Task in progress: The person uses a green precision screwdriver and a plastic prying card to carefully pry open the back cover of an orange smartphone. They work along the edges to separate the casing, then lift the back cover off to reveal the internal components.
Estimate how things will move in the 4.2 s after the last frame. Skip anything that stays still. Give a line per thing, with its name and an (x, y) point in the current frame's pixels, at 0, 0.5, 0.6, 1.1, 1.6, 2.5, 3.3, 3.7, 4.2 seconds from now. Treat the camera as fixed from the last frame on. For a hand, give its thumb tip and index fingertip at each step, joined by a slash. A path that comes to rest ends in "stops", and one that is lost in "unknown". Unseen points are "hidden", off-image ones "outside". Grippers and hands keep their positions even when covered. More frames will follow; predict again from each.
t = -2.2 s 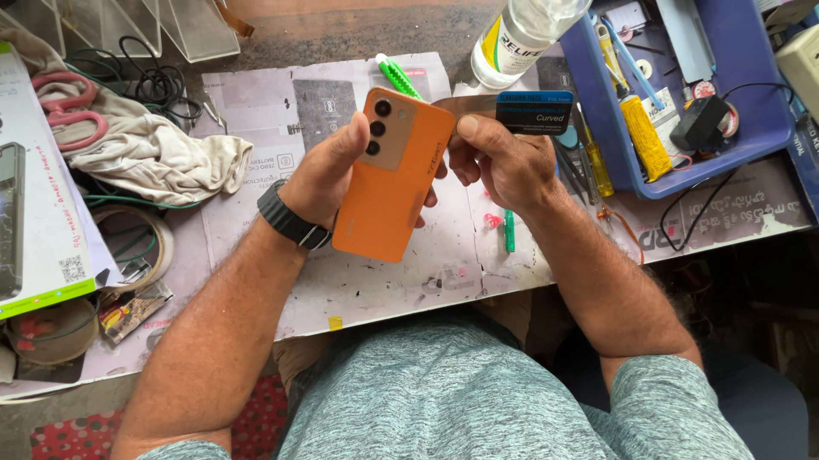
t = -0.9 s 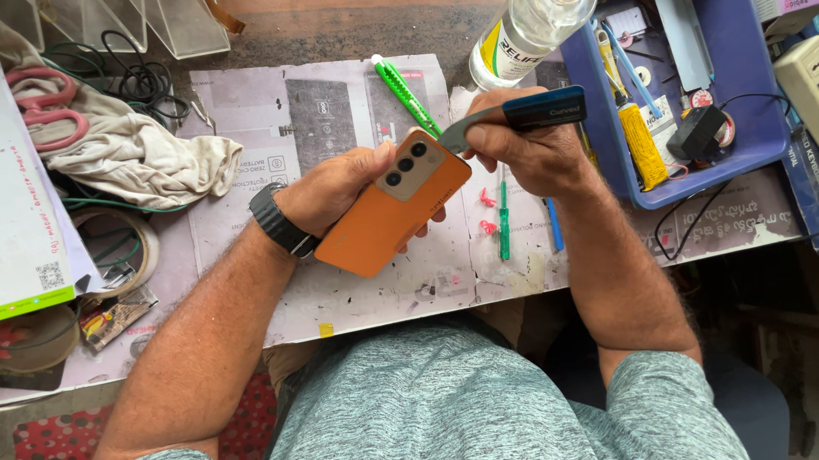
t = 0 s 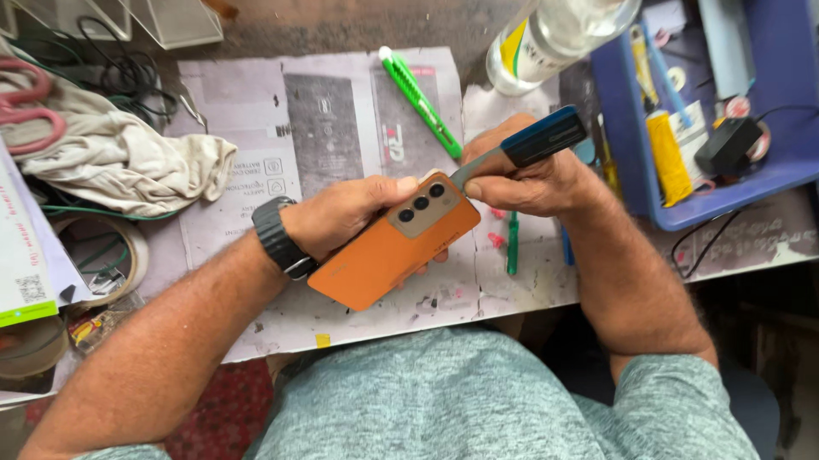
orange smartphone: (395, 243) (400, 233) (399, 232) (395, 236) (392, 250) (382, 263) (372, 275) (380, 270) (383, 256)
prying card with black and blue handle: (520, 146) (531, 155) (531, 155) (528, 169) (528, 181) (523, 220) (488, 246) (510, 213) (519, 183)
left hand: (409, 179)/(448, 222) (415, 170)/(447, 225) (420, 174)/(448, 231) (423, 182)/(440, 239) (434, 198)/(433, 258) (436, 216)/(421, 271) (442, 227)/(407, 278) (436, 220)/(426, 274) (430, 205)/(428, 257)
right hand: (471, 191)/(480, 195) (475, 184)/(471, 185) (478, 186)/(473, 182) (476, 196)/(470, 180) (476, 210)/(476, 202) (486, 242)/(480, 217) (468, 254)/(468, 228) (480, 229)/(476, 217) (469, 215)/(471, 204)

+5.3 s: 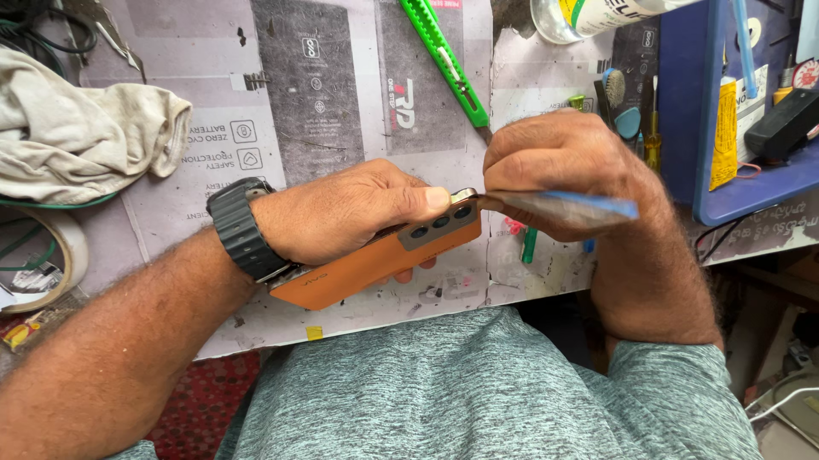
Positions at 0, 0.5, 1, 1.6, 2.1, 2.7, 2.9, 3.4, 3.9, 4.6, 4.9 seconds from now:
orange smartphone: (377, 257) (380, 258) (379, 262) (376, 262) (375, 263) (382, 256) (387, 232) (407, 197) (389, 168) (344, 170) (355, 224)
prying card with black and blue handle: (561, 207) (554, 187) (541, 234) (530, 251) (518, 259) (543, 155) (550, 87) (573, 64) (535, 112) (490, 190) (531, 212)
left hand: (443, 194)/(436, 252) (442, 206)/(427, 260) (447, 214)/(428, 260) (446, 213)/(424, 260) (447, 212)/(425, 259) (441, 191)/(447, 243) (416, 158)/(450, 210) (379, 106)/(465, 145) (309, 64)/(426, 83) (181, 71)/(355, 94) (170, 108)/(366, 126)
right hand: (494, 225)/(492, 191) (495, 215)/(495, 184) (477, 220)/(483, 199) (474, 224)/(478, 200) (468, 224)/(474, 203) (498, 185)/(505, 155) (513, 174)/(515, 134) (532, 142)/(534, 123) (495, 154)/(498, 167) (449, 239)/(461, 231) (519, 219)/(480, 235)

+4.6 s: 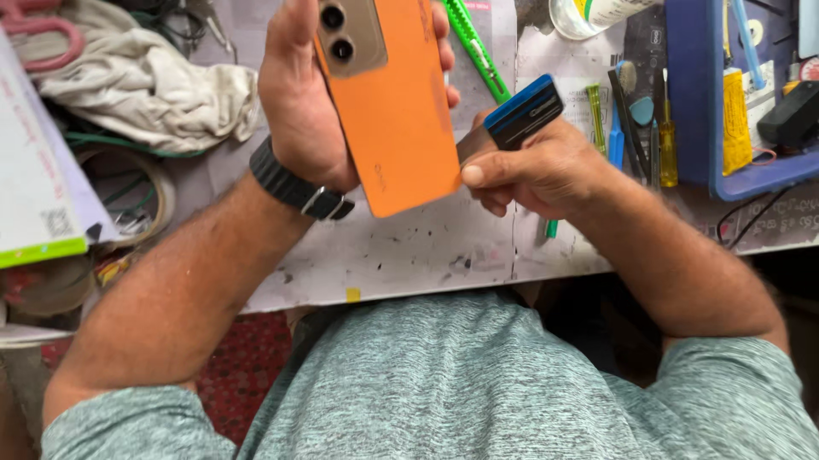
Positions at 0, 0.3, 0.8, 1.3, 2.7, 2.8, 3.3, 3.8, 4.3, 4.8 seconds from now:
orange smartphone: (388, 89) (395, 115) (383, 64) (387, 72) (367, 53) (396, 44) (389, 195) (388, 198) (391, 201) (397, 198)
prying card with black and blue handle: (507, 125) (541, 132) (538, 164) (521, 173) (524, 140) (578, 103) (585, 79) (562, 79) (513, 99) (521, 114)
left hand: outside/(398, 30) outside/(406, 30) outside outside outside (279, 18)/outside (270, 112)/(433, 136) (356, 102)/(445, 135) (341, 120)/(414, 148) (353, 125)/(420, 148)
right hand: (473, 170)/(484, 167) (531, 140)/(499, 159) (483, 168)/(457, 187) (466, 167)/(444, 200) (473, 133)/(438, 157) (518, 105)/(483, 128) (509, 125)/(482, 142) (498, 117)/(488, 156) (458, 134)/(443, 160) (458, 151)/(458, 158)

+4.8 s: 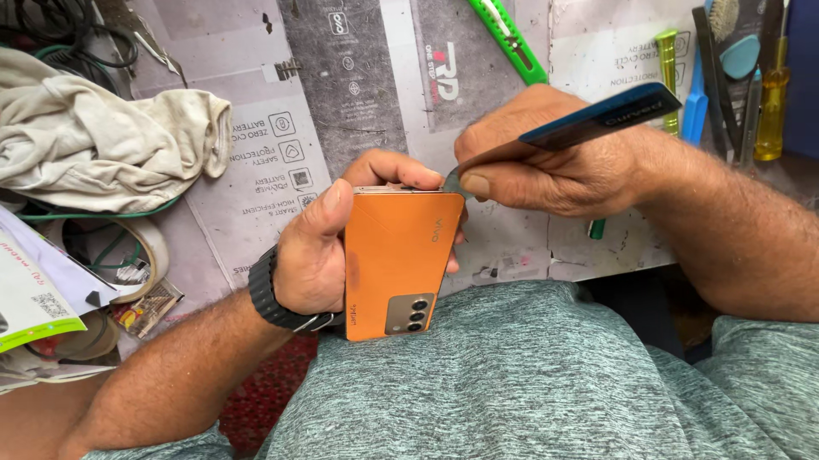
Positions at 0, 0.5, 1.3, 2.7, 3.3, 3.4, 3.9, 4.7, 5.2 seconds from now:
prying card with black and blue handle: (563, 133) (558, 133) (555, 135) (545, 144) (547, 146) (547, 148) (552, 158) (545, 141) (532, 134)
right hand: (475, 192)/(477, 190) (475, 190)/(478, 201) (473, 189)/(476, 211) (467, 204)/(459, 214) (470, 199)/(479, 223) (470, 202)/(484, 224) (469, 209)/(483, 216) (473, 194)/(477, 206) (462, 198)/(454, 196)

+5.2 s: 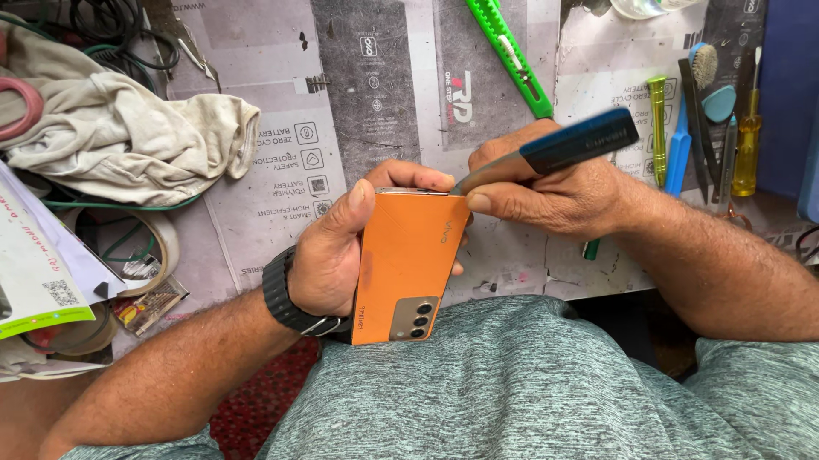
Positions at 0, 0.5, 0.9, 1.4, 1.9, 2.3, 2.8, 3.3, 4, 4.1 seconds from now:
orange smartphone: (407, 266) (415, 266) (417, 267) (421, 268) (423, 270) (397, 270) (410, 262) (419, 255) (426, 248) (425, 247)
prying card with black and blue handle: (545, 153) (538, 135) (529, 141) (541, 157) (611, 153) (512, 248) (534, 235) (553, 240) (570, 240) (573, 240)
left hand: (357, 182)/(439, 184) (378, 195)/(463, 182) (392, 200)/(471, 193) (408, 238)/(473, 195) (422, 287)/(464, 198) (422, 276)/(436, 193) (397, 309)/(426, 176) (393, 300)/(417, 165) (388, 290)/(408, 158) (388, 289)/(406, 156)
right hand: (478, 208)/(468, 207) (505, 178)/(497, 185) (490, 186)/(488, 188) (497, 207)/(477, 198) (570, 186)/(523, 161) (467, 261)/(477, 222) (487, 243)/(504, 212) (499, 237)/(522, 215) (528, 241)/(523, 220) (534, 239)/(525, 218)

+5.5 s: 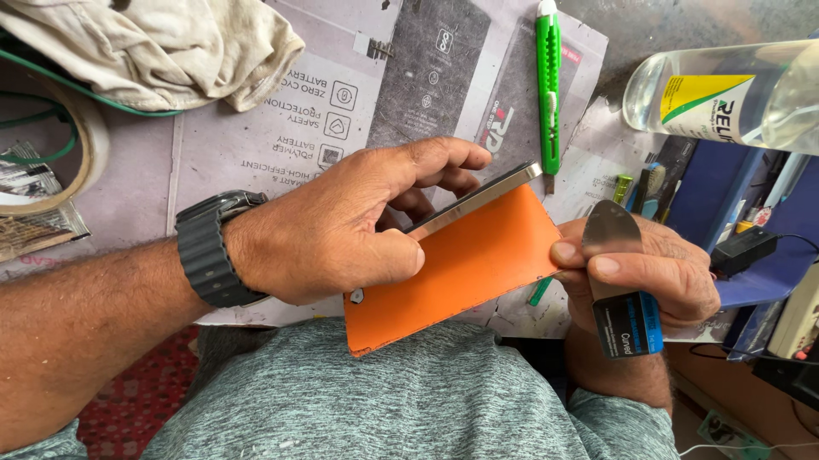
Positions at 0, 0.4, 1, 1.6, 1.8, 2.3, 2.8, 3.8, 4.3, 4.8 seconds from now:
orange smartphone: (453, 253) (448, 254) (449, 242) (437, 236) (454, 241) (437, 181) (442, 239) (475, 305) (522, 169) (508, 172)
prying card with black and blue handle: (619, 280) (615, 281) (603, 223) (614, 205) (634, 206) (551, 280) (563, 306) (601, 388) stops
left hand: (410, 256)/(480, 151) (414, 256)/(486, 157) (449, 264)/(504, 196) (467, 223)/(504, 205) (470, 219)/(509, 194) (439, 124)/(502, 107) (478, 184)/(502, 85) (468, 283)/(549, 262) (528, 139)/(584, 90) (531, 195)/(603, 92)
right hand: (558, 262)/(601, 250) (552, 262)/(595, 249) (553, 239)/(592, 194) (545, 207)/(574, 165) (559, 209)/(588, 170) (558, 243)/(531, 232) (404, 384)/(552, 269) (580, 302)/(516, 220) (468, 339)/(604, 117) (562, 198)/(577, 91)

